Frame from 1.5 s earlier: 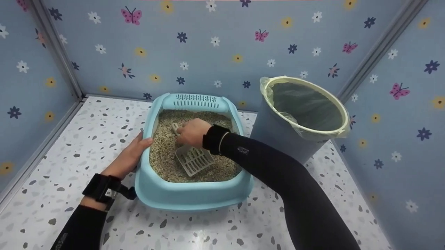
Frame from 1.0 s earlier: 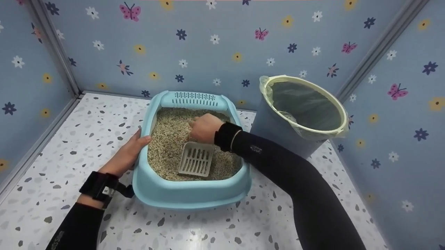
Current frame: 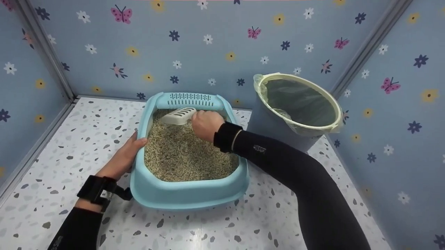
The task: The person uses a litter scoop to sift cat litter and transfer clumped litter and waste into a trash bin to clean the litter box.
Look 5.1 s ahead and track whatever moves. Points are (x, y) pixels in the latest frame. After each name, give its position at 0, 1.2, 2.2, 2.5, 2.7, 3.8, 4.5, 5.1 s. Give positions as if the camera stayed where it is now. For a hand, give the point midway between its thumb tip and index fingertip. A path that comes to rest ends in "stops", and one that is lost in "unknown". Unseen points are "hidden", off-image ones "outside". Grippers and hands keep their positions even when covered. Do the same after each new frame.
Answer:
beige slotted litter scoop: (184, 116) (175, 119) (182, 117) (193, 124) (196, 129) (198, 118) (207, 128) (200, 123)
right hand: (196, 120) (184, 129) (192, 122) (205, 129) (211, 132) (207, 122) (220, 119) (208, 121)

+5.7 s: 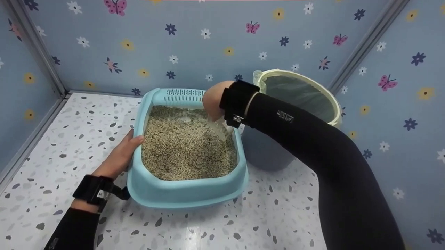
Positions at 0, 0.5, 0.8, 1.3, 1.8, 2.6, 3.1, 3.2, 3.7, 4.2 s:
beige slotted litter scoop: (221, 126) (229, 137) (227, 137) (216, 135) (207, 136) (182, 141) (178, 140) (178, 141) (175, 141) (171, 141)
right hand: (212, 112) (214, 114) (215, 121) (209, 117) (206, 118) (187, 133) (177, 132) (176, 132) (179, 133) (181, 133)

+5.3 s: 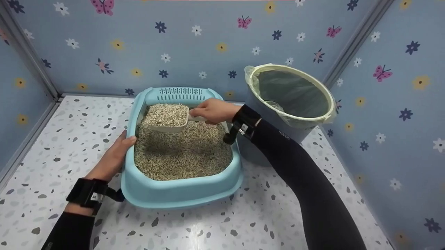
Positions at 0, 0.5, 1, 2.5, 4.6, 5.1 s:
beige slotted litter scoop: (172, 118) (185, 114) (194, 119) hidden (200, 132) (199, 132)
right hand: (187, 114) (206, 112) (212, 121) unknown

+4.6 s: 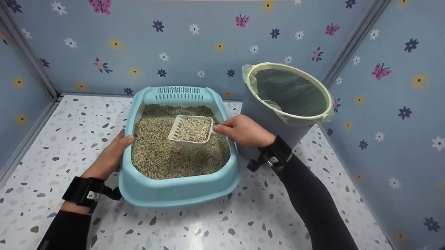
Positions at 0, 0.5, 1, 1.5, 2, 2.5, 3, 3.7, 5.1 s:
beige slotted litter scoop: (197, 131) (197, 131) (196, 132) (200, 129) (203, 132) (199, 131) (202, 129) (204, 118) (290, 78)

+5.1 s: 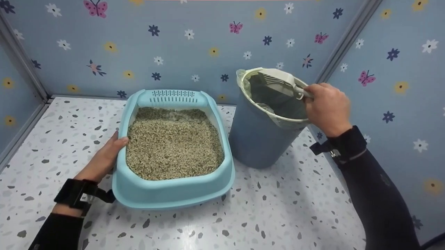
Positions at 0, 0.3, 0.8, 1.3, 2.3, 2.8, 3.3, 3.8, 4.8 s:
beige slotted litter scoop: (282, 83) (278, 77) (210, 93) (179, 115) (175, 145) stops
light blue litter box: (174, 151) (174, 151) (174, 151) (174, 151) (174, 151) (174, 151) (174, 151) (175, 150) (162, 149)
left hand: (118, 127) (118, 127) (117, 128) (117, 128) (117, 128) (116, 128) (116, 139) (131, 156) (100, 156)
right hand: (300, 92) (292, 88) (230, 102) (196, 121) (184, 139) (206, 121) (227, 144) (223, 149) (214, 150)

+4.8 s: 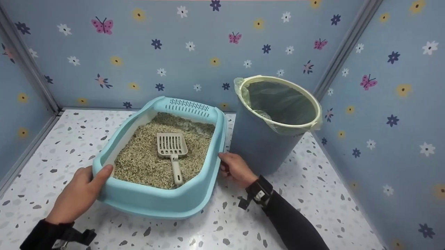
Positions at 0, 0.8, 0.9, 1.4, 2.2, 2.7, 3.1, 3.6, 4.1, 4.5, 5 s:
light blue litter box: (163, 157) (157, 159) (157, 159) (153, 159) (155, 156) (156, 154) (153, 152) stops
left hand: (104, 165) (95, 170) (95, 170) (88, 155) (88, 154) (87, 165) (80, 155) (85, 175) (79, 165) (84, 171) (76, 157)
right hand: (215, 157) (213, 156) (213, 157) (205, 170) (216, 165) (230, 154) (227, 165) (227, 151) (222, 163) (223, 145) (218, 158)

